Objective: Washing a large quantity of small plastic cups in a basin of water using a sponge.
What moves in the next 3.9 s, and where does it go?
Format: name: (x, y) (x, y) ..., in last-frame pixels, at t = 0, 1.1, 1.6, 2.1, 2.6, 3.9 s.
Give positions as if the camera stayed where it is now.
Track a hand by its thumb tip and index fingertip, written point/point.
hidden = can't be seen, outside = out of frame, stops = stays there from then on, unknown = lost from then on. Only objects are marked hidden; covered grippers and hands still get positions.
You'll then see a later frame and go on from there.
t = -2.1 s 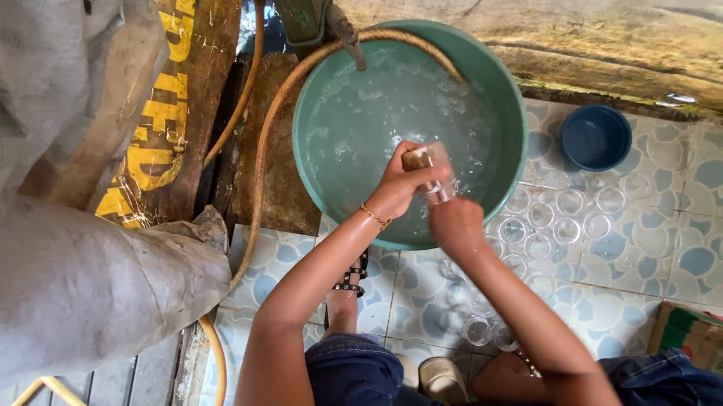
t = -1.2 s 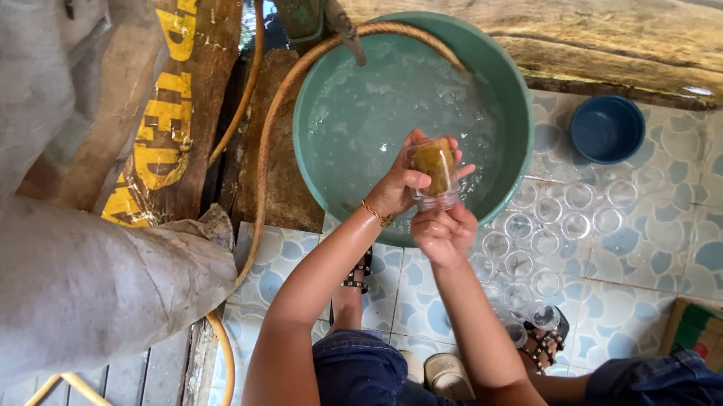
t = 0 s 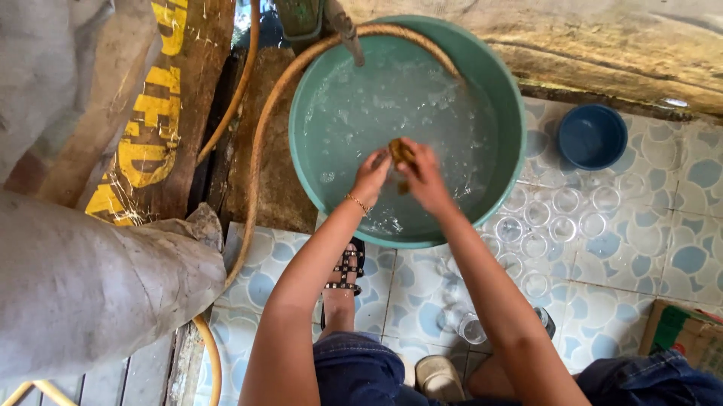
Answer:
clear plastic cup: (381, 165) (402, 162) (414, 163) (415, 175) (427, 198) (424, 194)
yellow-brown sponge: (400, 156) (412, 181) (423, 186) (423, 197) (447, 248) (428, 217)
left hand: (392, 148)/(388, 149) (414, 141)/(389, 139) (425, 161)/(408, 136) (432, 145)/(409, 151) (432, 171)/(402, 173) (420, 170)/(410, 180)
right hand: (399, 161)/(402, 145) (417, 187)/(415, 173) (430, 177)/(425, 181) (430, 215)/(423, 200) (439, 269)/(439, 256) (427, 232)/(446, 251)

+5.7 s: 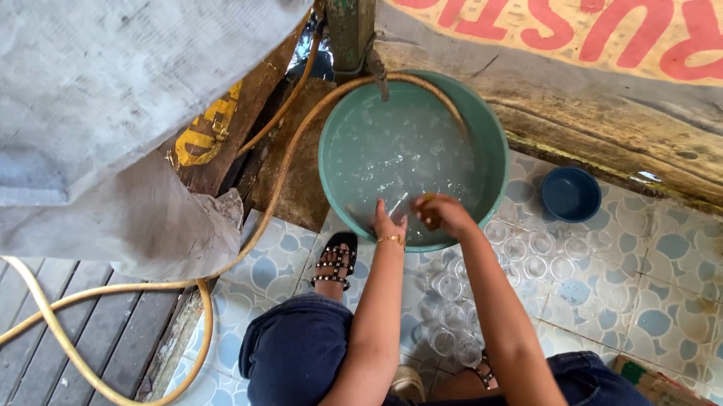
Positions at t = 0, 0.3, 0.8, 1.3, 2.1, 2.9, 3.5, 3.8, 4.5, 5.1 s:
clear plastic cup: (396, 211) (413, 201) (443, 195) (437, 198) (451, 201) (389, 202) (397, 191) (397, 181) (398, 163) (394, 189)
yellow-brown sponge: (427, 205) (433, 176) (460, 188) (451, 191) (465, 169) (404, 295) (411, 293) stops
left hand: (377, 192)/(380, 207) (405, 179)/(397, 183) (463, 200)/(446, 180) (438, 180)/(425, 181) (436, 171)/(451, 199) (399, 197)/(374, 202) (397, 183)/(382, 177) (400, 188)/(390, 183) (423, 173)/(379, 140) (397, 181)/(375, 186)
right hand: (424, 212)/(421, 209) (431, 196)/(442, 172) (460, 167)/(469, 163) (455, 185)/(458, 162) (463, 178)/(464, 175) (393, 294)/(398, 291) (451, 193)/(453, 200) (427, 183)/(415, 183) (436, 178)/(435, 170) (433, 188)/(420, 185)

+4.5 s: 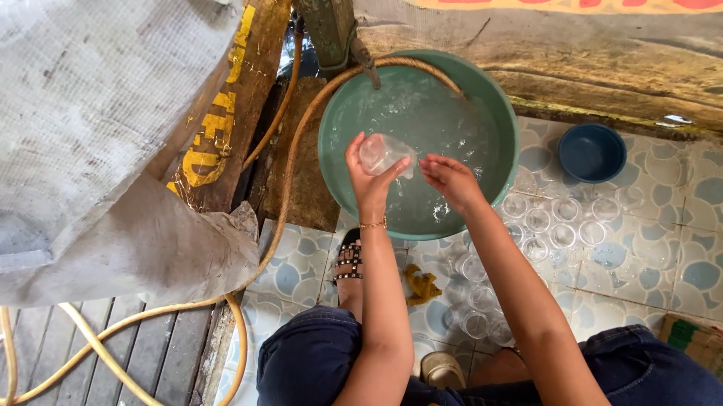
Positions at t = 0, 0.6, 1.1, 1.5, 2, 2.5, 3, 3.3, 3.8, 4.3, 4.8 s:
clear plastic cup: (385, 156) (392, 180) (400, 187) (394, 193) (399, 189) (400, 163) (400, 156) (412, 190) (404, 168) (401, 164) (402, 175)
left hand: (412, 162)/(363, 134) (394, 172)/(373, 179) (390, 170)/(373, 182) (398, 178)/(375, 186) (399, 177)/(377, 188) (422, 169)/(382, 145) (389, 148)/(377, 142) (410, 176)/(406, 188) (405, 166)/(406, 179) (403, 185)/(406, 149) (390, 168)/(379, 182)
right hand: (431, 164)/(429, 155) (428, 174)/(416, 173) (432, 175)/(421, 174) (436, 172)/(426, 172) (444, 167)/(438, 169) (424, 155)/(418, 161) (422, 163)/(421, 139) (410, 194)/(417, 174) (406, 187)/(405, 180) (448, 158)/(442, 152) (433, 170)/(420, 170)

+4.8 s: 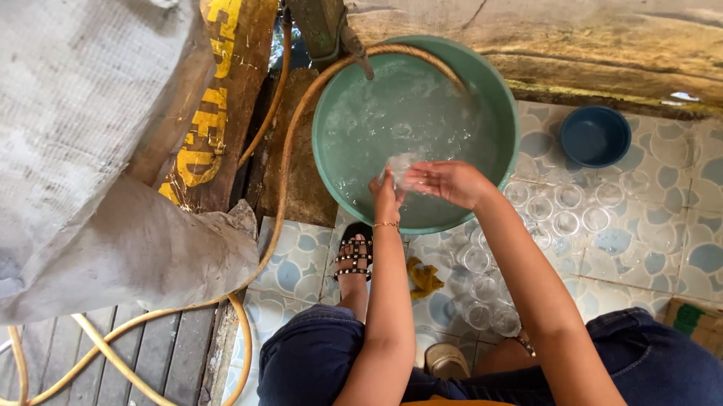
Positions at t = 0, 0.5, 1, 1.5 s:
clear plastic cup: (400, 170) (393, 177) (387, 180) (428, 130)
left hand: (387, 164)/(376, 178) (397, 170)/(384, 179) (398, 174)/(379, 174) (425, 158)/(377, 103)
right hand: (430, 165)/(417, 165) (429, 159)/(418, 162) (431, 168)/(421, 167) (420, 177)/(451, 104)

